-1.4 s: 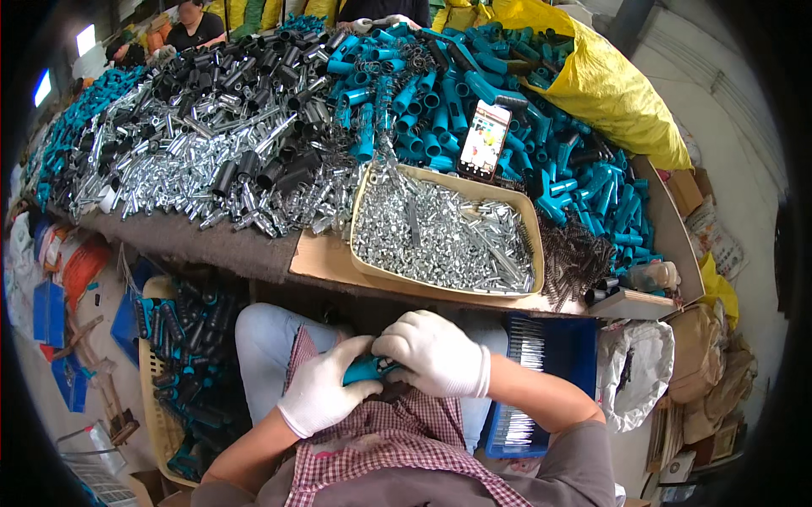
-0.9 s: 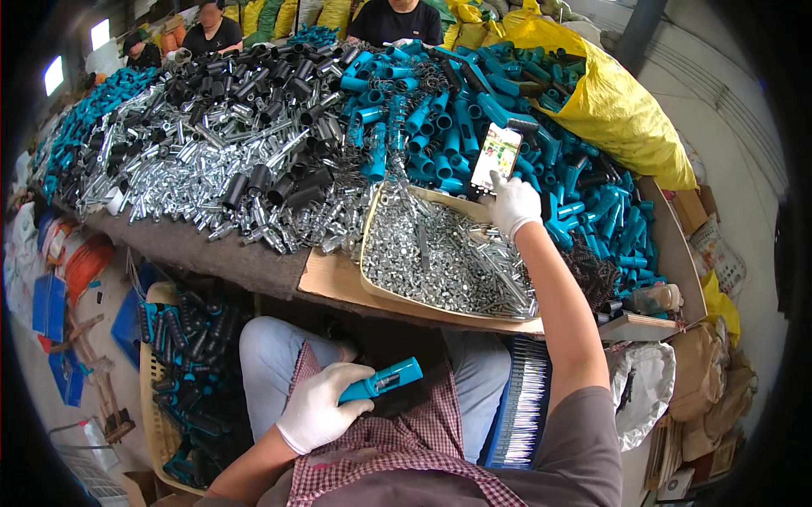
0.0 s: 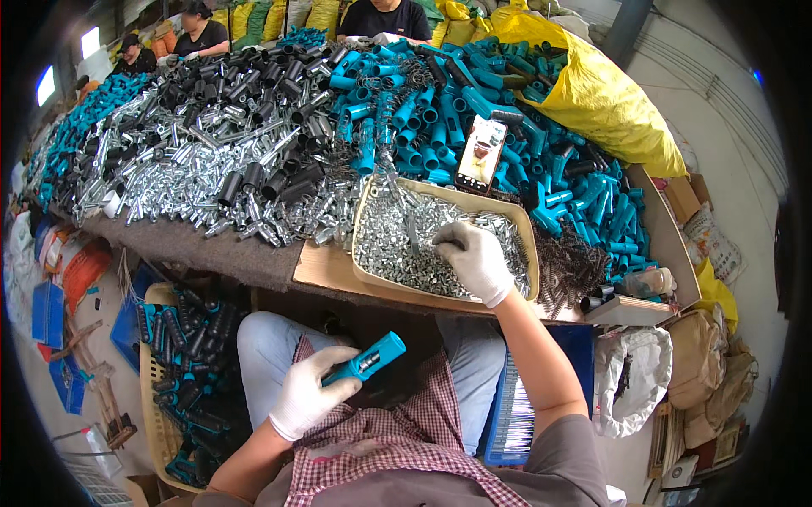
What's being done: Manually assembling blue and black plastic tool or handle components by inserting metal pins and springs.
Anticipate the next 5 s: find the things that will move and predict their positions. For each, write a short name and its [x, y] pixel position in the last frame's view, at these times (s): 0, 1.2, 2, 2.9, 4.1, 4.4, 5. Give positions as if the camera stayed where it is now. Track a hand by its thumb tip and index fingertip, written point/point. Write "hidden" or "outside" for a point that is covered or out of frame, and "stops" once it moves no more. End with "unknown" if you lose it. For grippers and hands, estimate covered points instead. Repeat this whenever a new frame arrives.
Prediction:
teal plastic barrel: [368, 361] [360, 349] [312, 336] [377, 360] [377, 356] [391, 354] [381, 348]
black plastic sleeve: hidden hidden hidden [420, 316] [372, 362] [390, 356] [381, 350]
teal pistol-grip handle: [486, 106] [486, 106] [462, 129] [467, 213] stops
dark coil spring: hidden hidden hidden hidden hidden [516, 244] [422, 333]
left hand: [357, 386]/[353, 356] [340, 364]/[361, 351] [297, 355]/[317, 343] [363, 371]/[373, 361] [384, 383]/[368, 349] [395, 374]/[386, 346] [390, 373]/[378, 342]
right hand: [438, 251]/[437, 243] [469, 204]/[480, 176] [279, 196]/[267, 188] [432, 315]/[423, 280] [540, 259]/[538, 253] [514, 245]/[526, 244] [451, 317]/[445, 308]

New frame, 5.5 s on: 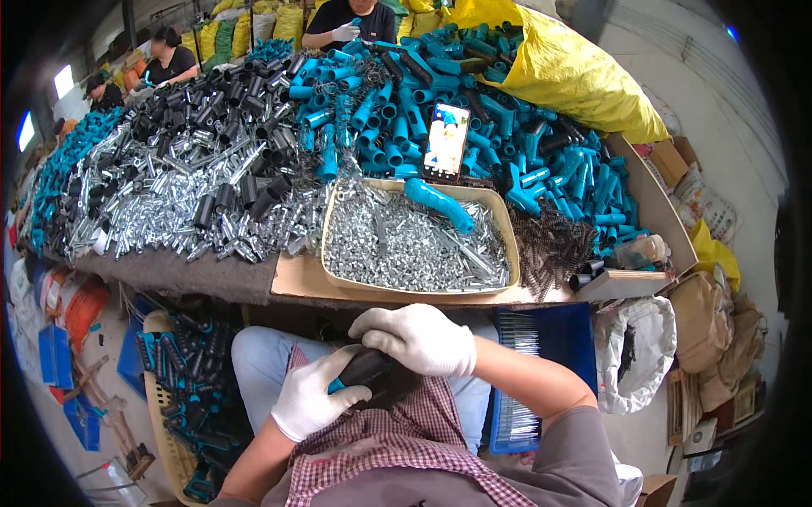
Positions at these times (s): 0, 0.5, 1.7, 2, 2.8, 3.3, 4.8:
teal plastic barrel: [345, 379] [349, 364] [335, 404] [333, 407] [314, 400] [297, 382] [345, 375]
black plastic sleeve: [364, 369] [350, 364] [323, 407] [329, 409] [324, 393] [296, 384] [359, 390]
teal pistol-grip handle: [439, 204] [442, 197] [406, 376] [386, 397] [384, 366] [338, 349] [392, 416]
left hand: [372, 393]/[355, 347] [368, 394]/[346, 347] [340, 435]/[333, 383] [331, 436]/[329, 393] [325, 422]/[313, 395] [326, 406]/[312, 387] [328, 376]/[332, 357]
right hand: [371, 335]/[366, 328] [465, 215]/[476, 212] [438, 342]/[407, 314] [397, 410]/[366, 383] [426, 338]/[383, 313] [397, 358]/[374, 336] [349, 383]/[339, 375]

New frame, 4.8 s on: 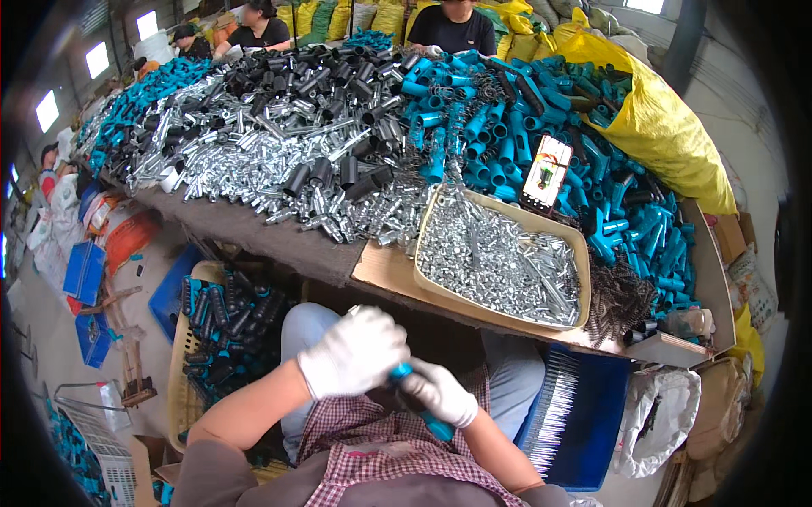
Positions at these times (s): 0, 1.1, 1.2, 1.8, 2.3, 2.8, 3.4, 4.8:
teal plastic barrel: [402, 374] [409, 375] [404, 371] [411, 379] [410, 390] [411, 395] stops
teal pistol-grip handle: [435, 423] [479, 404] [483, 405] [497, 408] [500, 406] [499, 407] [500, 407] [509, 399]
steel inner tube assembly: hidden [389, 351] [385, 350] [387, 361] [388, 376] [387, 384] stops
steel nozzle tip: hidden [334, 280] [357, 318] [356, 335] [353, 358] [352, 368] [363, 371] [357, 377]
left hand: [386, 371]/[395, 353] [350, 284]/[340, 267] [368, 319]/[356, 303] [376, 354]/[362, 334] [374, 375]/[362, 351] [361, 385]/[363, 367] [373, 389]/[375, 371] [372, 389]/[369, 371]
right hand: [406, 383]/[395, 372] [391, 387]/[401, 340] [388, 383]/[398, 339] [396, 391]/[399, 355] [391, 394]/[397, 371] [390, 401]/[394, 379] [391, 400]/[396, 379] [395, 404]/[402, 381]

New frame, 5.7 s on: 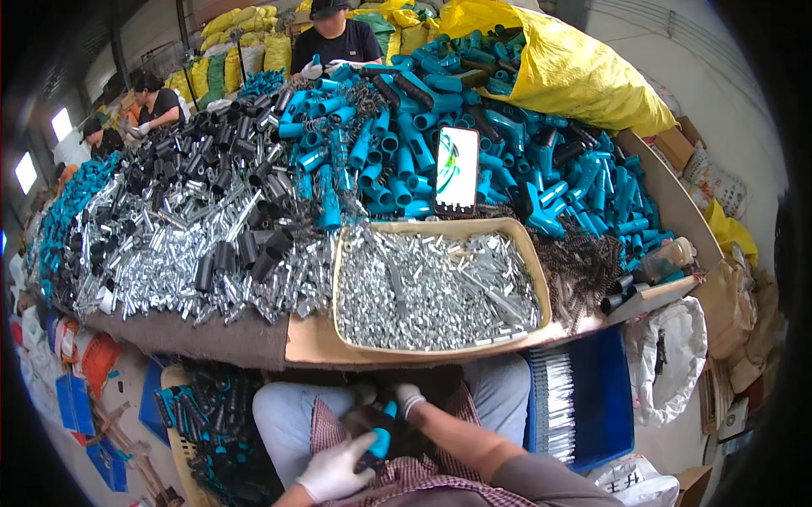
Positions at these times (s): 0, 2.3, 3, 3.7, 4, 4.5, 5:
teal plastic barrel: [388, 413] [179, 483] outside hidden hidden hidden hidden
black plastic sleeve: [383, 423] [170, 487] outside hidden hidden hidden hidden
teal pistol-grip handle: [374, 449] [142, 500] outside hidden hidden hidden hidden
steel outer tube: hidden hidden hidden [333, 416] [297, 407] hidden hidden
left hand: [379, 470]/[372, 437] outside/[126, 498] outside [198, 448]/[200, 447] [197, 263]/[198, 256] [202, 222]/[208, 212] [153, 231]/[146, 235]
right hand: [395, 387]/[392, 388] [394, 392]/[388, 394] [403, 395]/[397, 391] [343, 413]/[335, 413] [299, 401]/[288, 392] [351, 346]/[341, 337] [356, 361]/[341, 352]

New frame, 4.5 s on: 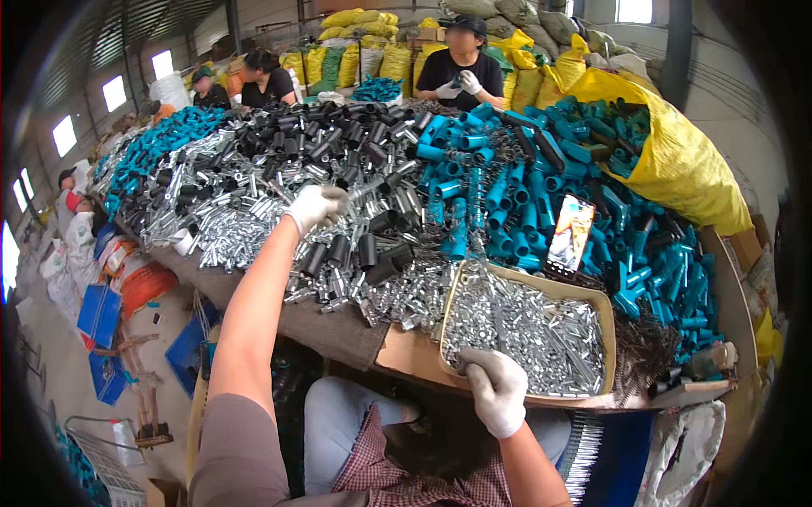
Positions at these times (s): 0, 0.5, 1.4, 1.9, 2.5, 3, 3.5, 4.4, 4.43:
steel outer tube: hidden hidden hidden [505, 358] [462, 432] [438, 443] [396, 448] [399, 437] [398, 439]
slotted steel tube: hidden hidden hidden [453, 305] [455, 352] [430, 420] [409, 467] [421, 464] [420, 466]
short steel tube: hidden hidden hidden [462, 294] [484, 334] stops
left hand: [342, 206]/[348, 197] [280, 193]/[270, 194] [332, 171]/[342, 146] [480, 317]/[483, 289] [476, 375]/[474, 368] [446, 482]/[445, 417] [408, 467]/[408, 419] [408, 459]/[400, 402] [408, 456]/[400, 399]
right hand: [469, 366]/[463, 356] [468, 381]/[460, 369] [458, 384]/[455, 373] [499, 374]/[512, 347] [448, 446]/[459, 425] [429, 461]/[443, 440] [479, 264]/[491, 266] [570, 306]/[573, 294] [568, 307]/[571, 293]

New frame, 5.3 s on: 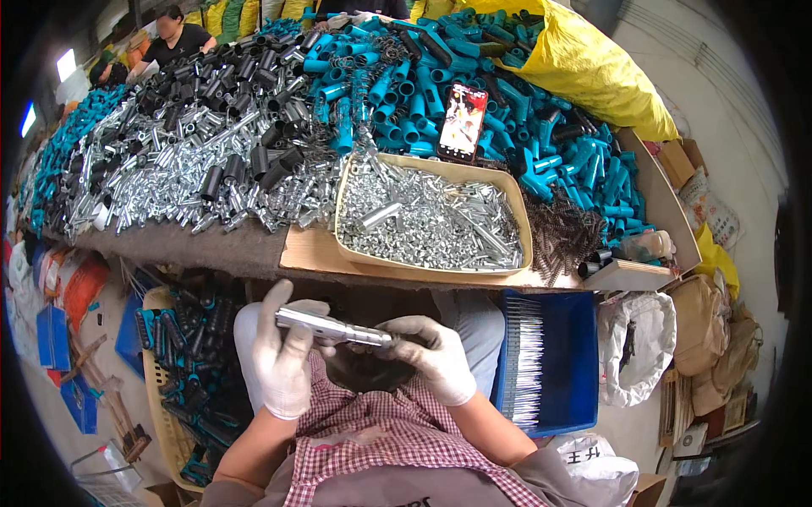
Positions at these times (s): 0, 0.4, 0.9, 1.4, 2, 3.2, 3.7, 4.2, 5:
steel outer tube: [311, 324] [344, 365] [348, 370] [348, 368] [364, 373] [331, 345] [314, 350] [309, 356] [340, 380]
slotted steel tube: [367, 336] [382, 356] [375, 362] [379, 364] [391, 366] [349, 319] [336, 324] [338, 329] [374, 369]
long steel pin: hidden hidden hidden hidden [521, 347] [364, 356] [353, 359] [385, 340] [403, 357]
left hand: [302, 319]/[286, 285] [352, 378]/[355, 344] [361, 379]/[366, 355] [355, 380]/[363, 349] [373, 378]/[375, 362] [346, 360]/[333, 327] [329, 358]/[322, 328] [327, 362]/[320, 332] [355, 389]/[354, 365]
right hand: [396, 346]/[390, 327] [405, 351]/[392, 339] [395, 353]/[378, 342] [400, 359]/[383, 349] [517, 347]/[516, 340] [388, 361]/[380, 341] [372, 370]/[367, 351] [409, 344]/[406, 338] [398, 362]/[391, 350]

